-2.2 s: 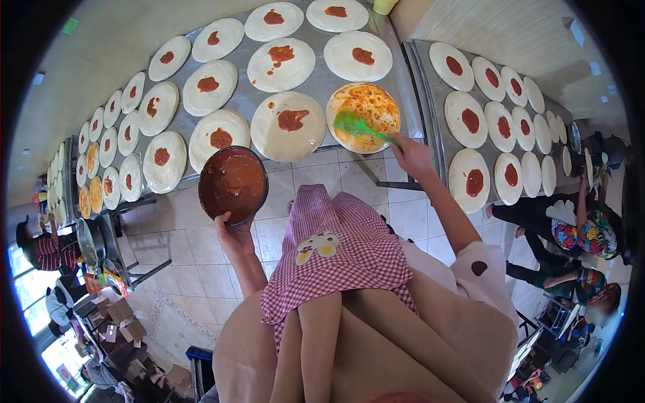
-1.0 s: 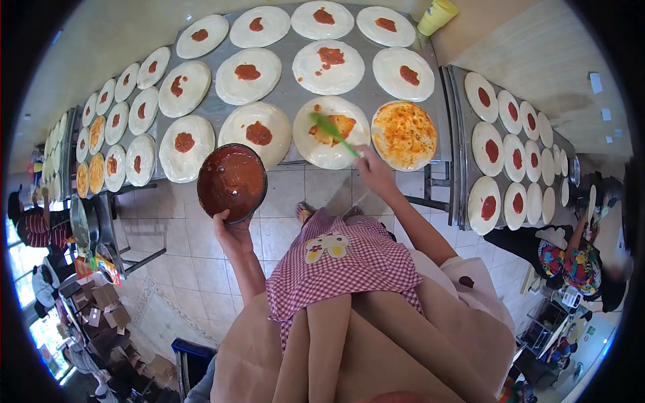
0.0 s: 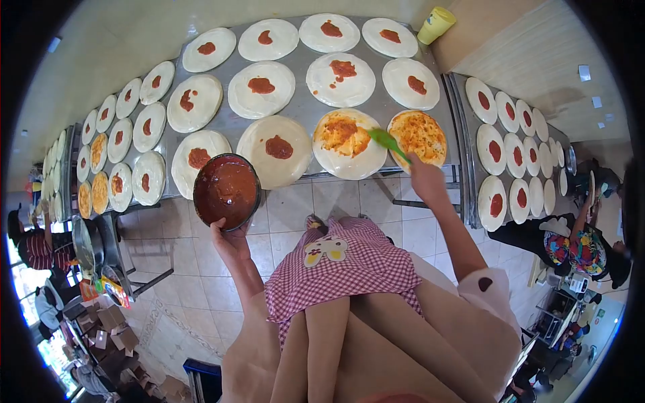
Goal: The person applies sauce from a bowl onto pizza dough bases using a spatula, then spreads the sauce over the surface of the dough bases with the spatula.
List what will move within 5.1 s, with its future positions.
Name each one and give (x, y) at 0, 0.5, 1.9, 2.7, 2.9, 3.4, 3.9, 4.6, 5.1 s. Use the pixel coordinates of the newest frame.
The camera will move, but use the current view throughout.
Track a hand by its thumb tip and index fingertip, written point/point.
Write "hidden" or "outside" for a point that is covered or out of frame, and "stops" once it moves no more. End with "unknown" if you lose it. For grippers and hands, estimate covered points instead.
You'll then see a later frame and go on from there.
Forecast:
dark bowl of red sauce: (227, 192) (231, 193) (244, 197) (254, 197) (252, 197) (244, 201) (240, 202) (229, 213) (227, 216)
green spatula: (392, 146) (397, 152) (383, 147) (388, 175) (361, 186) (397, 171) (380, 175) (357, 150) (355, 162)
left hand: (221, 219)/(217, 201) (224, 220)/(219, 200) (237, 224)/(231, 205) (246, 223)/(240, 203) (245, 223)/(239, 204) (237, 227)/(232, 208) (234, 227)/(229, 209) (224, 238)/(219, 221) (223, 241)/(219, 224)
right hand: (413, 167)/(410, 156) (414, 172)/(411, 158) (398, 173)/(397, 164) (395, 206)/(397, 192) (383, 212)/(382, 199) (409, 200)/(407, 186) (405, 197)/(402, 185) (381, 174)/(378, 161) (381, 184)/(377, 171)

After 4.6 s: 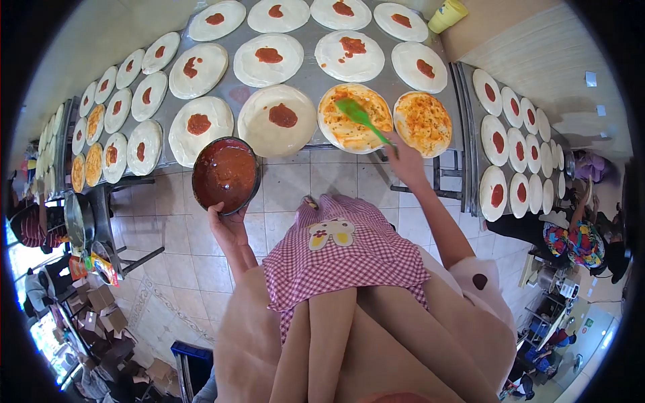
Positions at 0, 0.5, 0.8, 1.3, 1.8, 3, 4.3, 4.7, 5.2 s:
dark bowl of red sauce: (227, 176) (225, 180) (221, 180) (240, 158) (286, 113) (293, 100) (296, 102) (293, 110) (298, 112)
green spatula: (365, 121) (363, 132) (401, 155) (438, 79) (416, 65) (445, 78) (435, 79) (432, 93) (424, 91)
left hand: (220, 202)/(216, 185) (219, 206)/(215, 188) (216, 208)/(212, 189) (232, 184)/(224, 166) (282, 133)/(269, 121) (289, 120)/(274, 109) (291, 120)/(277, 110) (285, 129)/(275, 115) (291, 133)/(279, 119)
right hand: (388, 146)/(385, 133) (388, 155)/(384, 143) (423, 171)/(420, 158) (438, 99)/(441, 94) (430, 83)/(430, 76) (453, 103)/(452, 92) (446, 102)/(445, 96) (444, 115)/(444, 107) (439, 115)/(439, 104)

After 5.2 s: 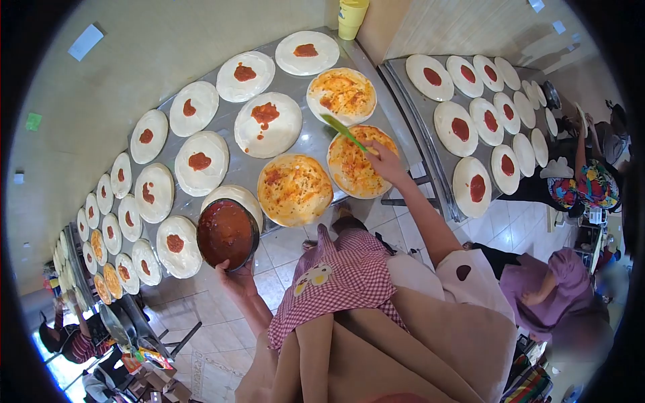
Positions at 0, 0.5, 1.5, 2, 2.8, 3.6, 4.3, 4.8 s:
dark bowl of red sauce: (228, 235) (230, 223) (233, 218) (229, 221) (227, 223) (230, 215) (233, 209) (231, 219)
green spatula: (346, 133) (373, 98) (326, 101) (338, 119) (313, 55) (293, 53) (305, 45) (313, 39)
left hand: (226, 262)/(218, 244) (228, 249)/(221, 231) (233, 245)/(224, 230) (227, 247)/(219, 231) (228, 247)/(218, 234) unknown
right hand: (371, 151)/(368, 139) (392, 122)/(391, 112) (350, 112)/(346, 104) (365, 131)/(361, 122) (320, 70)/(321, 62) (312, 57)/(309, 51) (330, 57)/(322, 48) (331, 48)/(327, 43)

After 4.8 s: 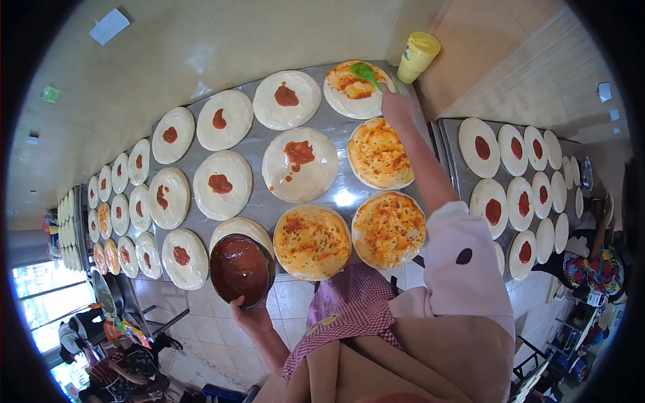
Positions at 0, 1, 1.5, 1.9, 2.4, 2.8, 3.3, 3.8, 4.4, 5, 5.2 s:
dark bowl of red sauce: (242, 271) (236, 287) (235, 288) (242, 278) (247, 267) (250, 258) (238, 261) (239, 264) (231, 278) (223, 284) (220, 290)
green spatula: (371, 79) (380, 109) (369, 129) (370, 123) (410, 104) (386, 111) (398, 124) (346, 99) (354, 81) (349, 109) (373, 132)
left hand: (241, 298)/(232, 278) (234, 314)/(227, 292) (232, 312)/(226, 291) (239, 303)/(232, 282) (245, 294)/(237, 273) (247, 286)/(240, 264) (235, 287)/(228, 267) (235, 292)/(228, 271) (230, 304)/(223, 284) (222, 310)/(216, 289) (218, 315)/(213, 294)
right hand: (388, 96)/(385, 87) (388, 131)/(389, 123) (388, 146)/(387, 135) (385, 142)/(386, 132) (424, 132)/(426, 122) (404, 139)/(404, 130) (421, 141)/(420, 131) (367, 114)/(367, 106) (367, 97)/(368, 89) (371, 129)/(368, 119) (396, 150)/(393, 140)

